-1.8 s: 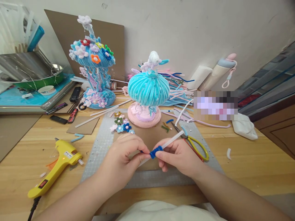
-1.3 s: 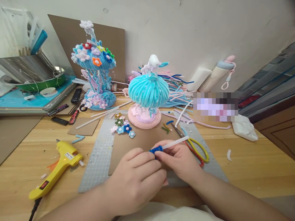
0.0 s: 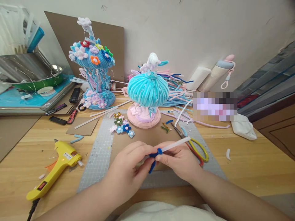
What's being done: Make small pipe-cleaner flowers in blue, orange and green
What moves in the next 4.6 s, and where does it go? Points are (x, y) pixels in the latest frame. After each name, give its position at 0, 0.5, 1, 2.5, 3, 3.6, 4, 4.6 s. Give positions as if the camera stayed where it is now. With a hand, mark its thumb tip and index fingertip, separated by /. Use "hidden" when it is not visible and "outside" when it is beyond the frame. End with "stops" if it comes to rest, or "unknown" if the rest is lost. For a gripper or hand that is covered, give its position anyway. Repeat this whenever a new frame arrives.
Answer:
dark blue pipe cleaner: (155, 155) (155, 153) (153, 149) (151, 151) (151, 151) (151, 149) (151, 148) (152, 146)
translucent white plastic stick: (157, 153) (149, 153) (148, 155) (145, 155) (143, 158) (143, 158) (144, 157) (146, 155)
left hand: (150, 159)/(160, 152) (147, 158)/(157, 146) (155, 152)/(151, 144) (151, 146)/(150, 146) (152, 148)/(150, 147) (151, 147)/(151, 148) (153, 146)/(151, 148) (152, 147)/(150, 146)
right hand: (154, 158)/(152, 154) (149, 158)/(147, 154) (155, 155)/(154, 163) (158, 154)/(150, 147) (155, 156)/(151, 153) (155, 153)/(153, 155) (154, 152)/(152, 154) (152, 150)/(150, 152)

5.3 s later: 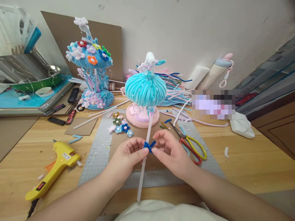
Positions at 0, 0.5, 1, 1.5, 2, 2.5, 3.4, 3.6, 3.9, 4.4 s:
dark blue pipe cleaner: (149, 147) (148, 148) (150, 152) (151, 150) (147, 147) (150, 151) (172, 153) (183, 139) (161, 148) (157, 157)
translucent white plastic stick: (145, 156) (144, 157) (144, 160) (145, 156) (143, 158) (144, 154) (149, 158) (120, 147) (89, 134) (102, 144)
left hand: (151, 148)/(148, 146) (151, 149)/(149, 147) (150, 148)/(148, 147) (152, 150)/(148, 148) (149, 146)/(146, 146) (151, 150)/(146, 145) (137, 168)/(130, 179) unknown
right hand: (154, 149)/(152, 142) (152, 151)/(150, 155) (154, 154)/(148, 154) (149, 151)/(152, 158) (152, 152)/(147, 150) (150, 150)/(151, 150) (161, 148)/(164, 147) (172, 131)/(174, 132) (162, 149)/(152, 137) (157, 156)/(149, 148)

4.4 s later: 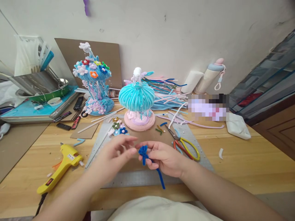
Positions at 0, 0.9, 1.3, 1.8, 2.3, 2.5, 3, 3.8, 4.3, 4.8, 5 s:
dark blue pipe cleaner: (146, 156) (144, 144) (145, 150) (142, 148) (142, 149) (142, 149) (144, 145) (144, 146) (144, 147) (145, 147) (144, 144)
left hand: (133, 146)/(135, 139) (140, 142)/(140, 142) (145, 152)/(144, 149) (144, 146)/(140, 145) (143, 146)/(140, 148) (143, 146)/(141, 147) (143, 147)/(142, 140) (144, 150)/(142, 146) (143, 154)/(144, 144) (142, 151)/(146, 147) (141, 148)/(140, 141)
right hand: (145, 155)/(140, 148) (150, 142)/(147, 139) (144, 150)/(146, 151) (148, 152)/(142, 153) (147, 152)/(140, 152) (146, 152)/(142, 154) (149, 149)/(145, 147) (147, 151)/(146, 152) (147, 149)/(146, 150) (145, 147)/(148, 150) (150, 140)/(148, 142)

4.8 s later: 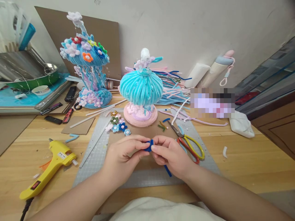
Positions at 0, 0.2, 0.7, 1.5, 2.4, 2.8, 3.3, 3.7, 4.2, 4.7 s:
left hand: (146, 151)/(152, 147) (146, 147)/(145, 139) (143, 140)/(142, 136) (145, 151)/(145, 145) (143, 150)/(147, 145) (143, 143)/(141, 137) (145, 147)/(140, 146) (146, 146)/(142, 144) (144, 144)/(140, 139) (148, 150)/(143, 148)
right hand: (151, 147)/(153, 150) (156, 139)/(153, 140) (160, 160)/(150, 161) (159, 150)/(164, 158) (151, 150)/(150, 158) (150, 149)/(148, 153) (151, 150)/(150, 157) (152, 151)/(151, 158) (153, 151)/(152, 158) (153, 151)/(149, 157)

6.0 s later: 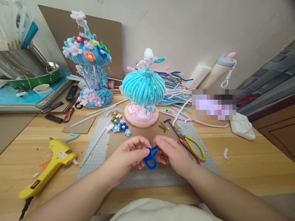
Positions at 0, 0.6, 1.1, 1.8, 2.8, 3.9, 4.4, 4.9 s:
dark blue pipe cleaner: (151, 157) (150, 144) (150, 144) (145, 156) (148, 150) (151, 149) (150, 148) (147, 143)
left hand: (151, 149)/(149, 149) (151, 145)/(142, 146) (148, 144)/(143, 145) (150, 150)/(147, 153) (149, 144)/(146, 156) (151, 143)/(149, 152) (150, 144)/(148, 145) (151, 145)/(146, 145)
right hand: (155, 139)/(157, 150) (163, 128)/(168, 137) (162, 135)/(154, 135) (151, 153)/(152, 158) (155, 147)/(158, 155) (148, 154)/(148, 148) (154, 147)/(151, 148) (152, 149)/(151, 155)

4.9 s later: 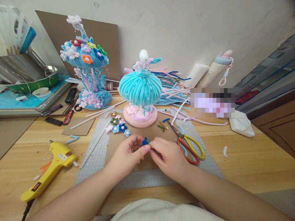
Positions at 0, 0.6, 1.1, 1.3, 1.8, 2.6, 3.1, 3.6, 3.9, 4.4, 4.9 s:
dark blue pipe cleaner: (146, 143) (145, 144) (143, 142) (146, 141) (142, 142) (149, 152) (147, 150) stops
left hand: (150, 144)/(145, 145) (147, 145)/(144, 154) (145, 142)/(143, 147) (146, 142)/(144, 143) (148, 143)/(147, 143) (152, 155)/(142, 164) (152, 154)/(145, 160) (153, 156)/(148, 161) (152, 153)/(145, 157) (146, 140)/(141, 155) (147, 141)/(143, 153)
right hand: (151, 149)/(150, 155) (149, 150)/(149, 154) (152, 144)/(155, 148) (160, 135)/(158, 136) (156, 143)/(151, 141) (159, 143)/(159, 147) (159, 140)/(160, 145) (149, 171)/(141, 150) (148, 152)/(144, 144) (149, 151)/(148, 151) (151, 150)/(150, 153)

